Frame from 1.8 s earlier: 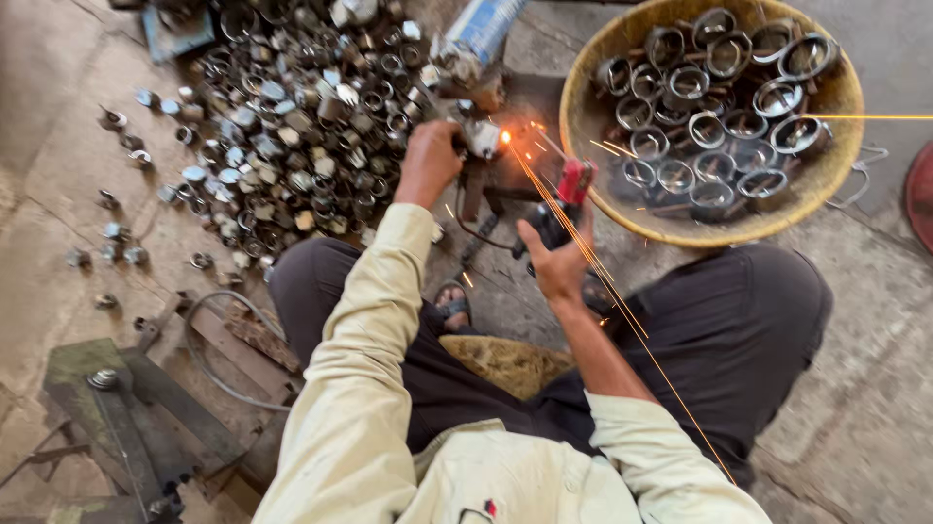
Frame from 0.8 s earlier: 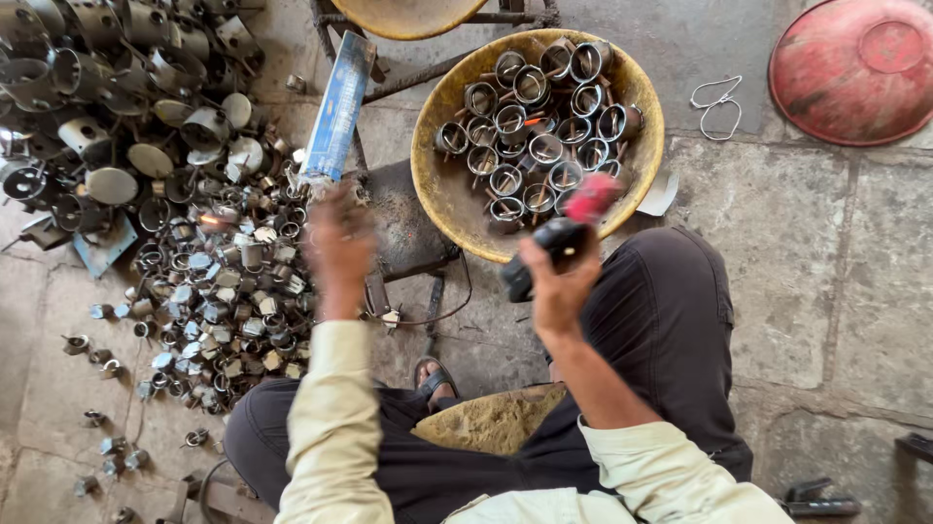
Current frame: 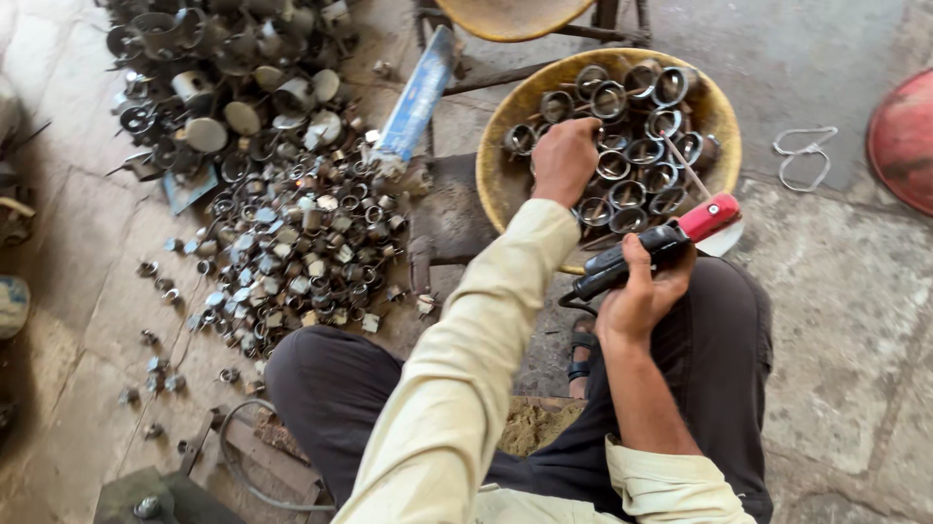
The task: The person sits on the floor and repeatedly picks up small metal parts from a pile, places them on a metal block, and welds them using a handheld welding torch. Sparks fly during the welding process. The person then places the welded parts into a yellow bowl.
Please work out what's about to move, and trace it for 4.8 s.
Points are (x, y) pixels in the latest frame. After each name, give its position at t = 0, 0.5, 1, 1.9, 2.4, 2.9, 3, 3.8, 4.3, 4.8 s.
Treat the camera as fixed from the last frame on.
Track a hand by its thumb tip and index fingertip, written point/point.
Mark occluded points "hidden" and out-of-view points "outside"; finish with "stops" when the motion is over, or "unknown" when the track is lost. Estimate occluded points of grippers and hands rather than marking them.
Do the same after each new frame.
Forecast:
red and black welding electrode holder: (653, 246) (517, 262) (465, 273) (451, 260) (447, 261) (456, 255) (460, 252) (443, 260) stops
small metal cap with rod: (595, 134) (389, 225) (405, 214) stops
left hand: (594, 132)/(599, 124) (373, 228)/(367, 228) (387, 222)/(385, 214) stops
right hand: (631, 241)/(674, 223) (486, 269)/(518, 241) (441, 287)/(476, 256) (429, 291)/(469, 246) (426, 291)/(464, 246) (436, 281)/(478, 242) (440, 273)/(478, 237) (422, 291)/(457, 243) stops

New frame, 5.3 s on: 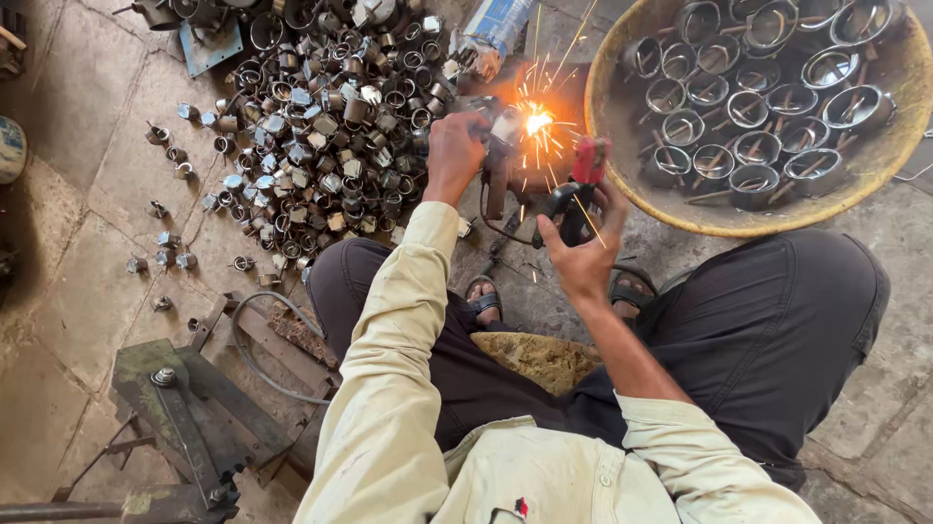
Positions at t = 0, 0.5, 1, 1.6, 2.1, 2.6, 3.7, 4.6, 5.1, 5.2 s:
red and black welding electrode holder: (574, 194) (569, 196) (567, 194) (569, 192) (566, 191) (585, 186) (803, 205) (787, 203) (610, 213) (595, 209)
small metal cap with rod: hidden hidden hidden hidden hidden hidden hidden (638, 106) (520, 139) (517, 138)
left hand: (480, 132)/(486, 123) (479, 132)/(485, 125) (477, 137)/(485, 127) (478, 133)/(485, 123) (479, 130)/(484, 119) (473, 142)/(479, 124) (426, 137)/(412, 133) (627, 106)/(625, 88) (494, 142)/(490, 135) (489, 145)/(490, 137)
right hand: (539, 221)/(600, 179) (537, 224)/(593, 180) (534, 224)/(589, 182) (539, 220)/(596, 177) (532, 218)/(587, 175) (550, 212)/(614, 172) (789, 210)/(834, 189) (779, 208)/(820, 193) (581, 231)/(643, 192) (563, 231)/(624, 191)

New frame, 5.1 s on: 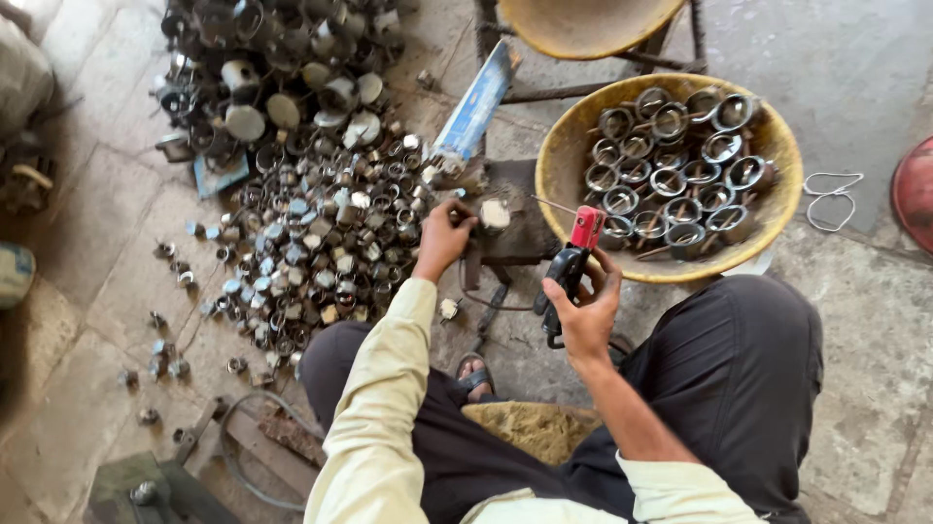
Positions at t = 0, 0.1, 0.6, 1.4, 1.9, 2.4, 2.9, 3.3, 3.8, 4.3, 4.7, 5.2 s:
red and black welding electrode holder: (570, 263) (558, 262) (535, 255) (531, 254) stops
small metal cap with rod: (494, 214) (491, 212) (484, 211) stops
left hand: (472, 218)/(468, 212) (468, 220)/(468, 213) (457, 219)/(465, 209) stops
right hand: (547, 280)/(595, 244) (533, 282)/(580, 245) (508, 275)/(554, 240) (503, 275)/(549, 242) stops

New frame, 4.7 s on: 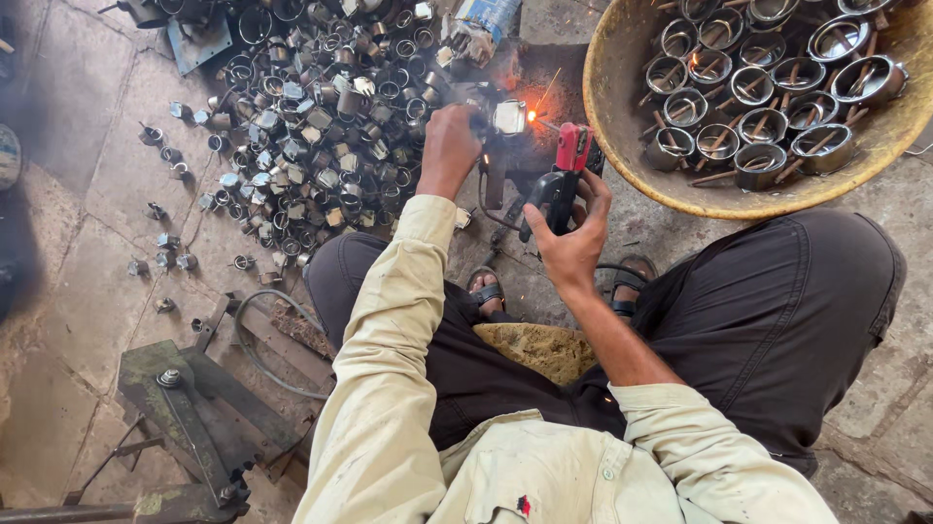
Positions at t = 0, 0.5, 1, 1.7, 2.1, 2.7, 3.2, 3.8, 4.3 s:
red and black welding electrode holder: (558, 180) (558, 182) (566, 184) (559, 183) (568, 185) (565, 181) (746, 162) (898, 169) (873, 166)
small metal cap with rod: (509, 118) (507, 119) (504, 120) (507, 123) (508, 121) (503, 127) (339, 89) hidden hidden
small metal cap with rod: hidden hidden hidden hidden hidden hidden hidden (782, 7) (765, 26)
left hand: (472, 133)/(476, 111) (473, 131)/(479, 120) (474, 132)/(480, 122) (474, 133)/(481, 126) (477, 131)/(482, 119) (460, 139)/(468, 118) (355, 90)/(317, 76) (753, 34)/outside (746, 47)/(756, 24)
right hand: (528, 210)/(583, 171) (528, 210)/(583, 172) (531, 208)/(587, 174) (528, 209)/(581, 172) (531, 209)/(587, 173) (531, 204)/(585, 166) (713, 182)/(764, 152) (891, 175)/outside (867, 172)/(901, 156)

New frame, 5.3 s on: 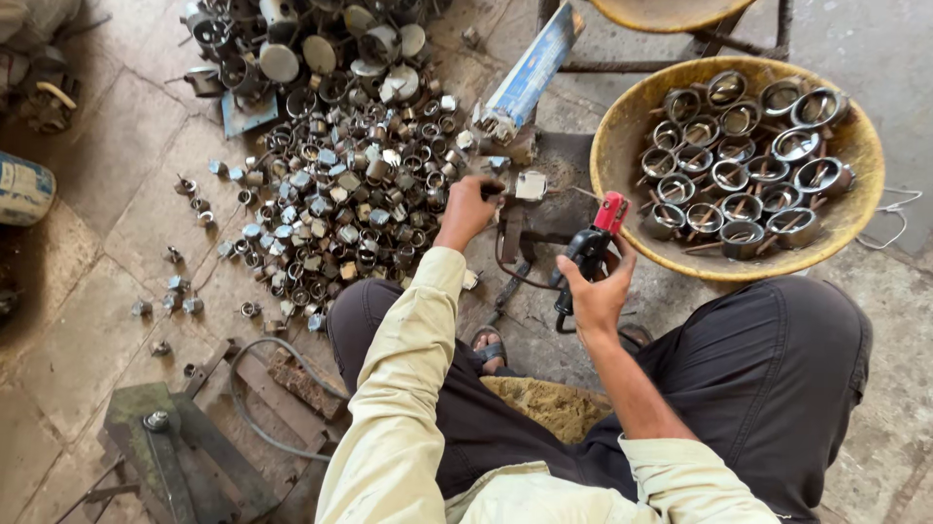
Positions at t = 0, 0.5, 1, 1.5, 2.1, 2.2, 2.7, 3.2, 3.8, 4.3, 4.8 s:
red and black welding electrode holder: (590, 247) (580, 238) (577, 232) (576, 231) (577, 230) (577, 230) (576, 228) (578, 229) (584, 225) (580, 226) (588, 233)
small metal cap with rod: (529, 185) (537, 179) (536, 180) (534, 181) (532, 180) (532, 179) (535, 177) (534, 177) (534, 175) (534, 176) (502, 165)
right hand: (561, 258)/(614, 230) (546, 256)/(601, 225) (543, 254)/(598, 225) (541, 253)/(596, 221) (543, 253)/(595, 220) (543, 252)/(596, 220) (541, 251)/(595, 219) (543, 250)/(596, 218) (552, 245)/(605, 219) (546, 248)/(599, 221) (554, 252)/(609, 225)

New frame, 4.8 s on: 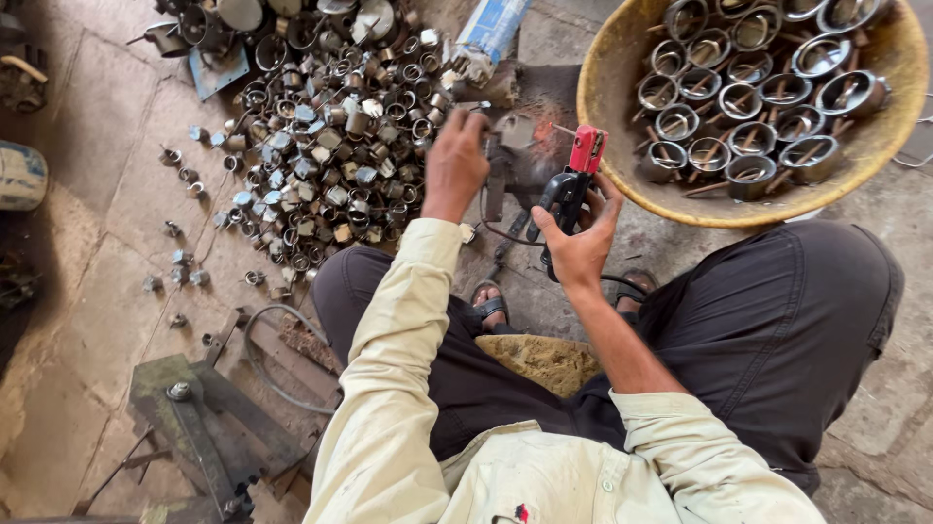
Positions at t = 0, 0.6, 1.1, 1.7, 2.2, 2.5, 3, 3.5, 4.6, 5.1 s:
red and black welding electrode holder: (571, 186) (756, 179) (779, 198) (904, 233) (927, 216) (854, 215) (586, 227) (559, 202) (543, 179) (547, 179)
small metal cap with rod: hidden (884, 21) (884, 21) (884, 21) (870, 15) (779, 48) (483, 142) (503, 141) (506, 129) (507, 131)
left hand: (481, 140)/(483, 126) (538, 138)/(529, 97) outside/(928, 516) (829, 58)/outside (845, 52)/(865, 43) (753, 68)/(748, 42) (464, 149)/(458, 148) (466, 148)/(467, 138) (472, 152)/(484, 139) (474, 152)/(481, 140)
right hand: (535, 211)/(594, 174) (709, 191)/(789, 173) (742, 208)/(815, 190) (889, 234)/outside (911, 220)/outside (849, 215)/(912, 198) (566, 235)/(597, 209) (528, 215)/(575, 188) (509, 203)/(564, 170) (510, 203)/(569, 170)

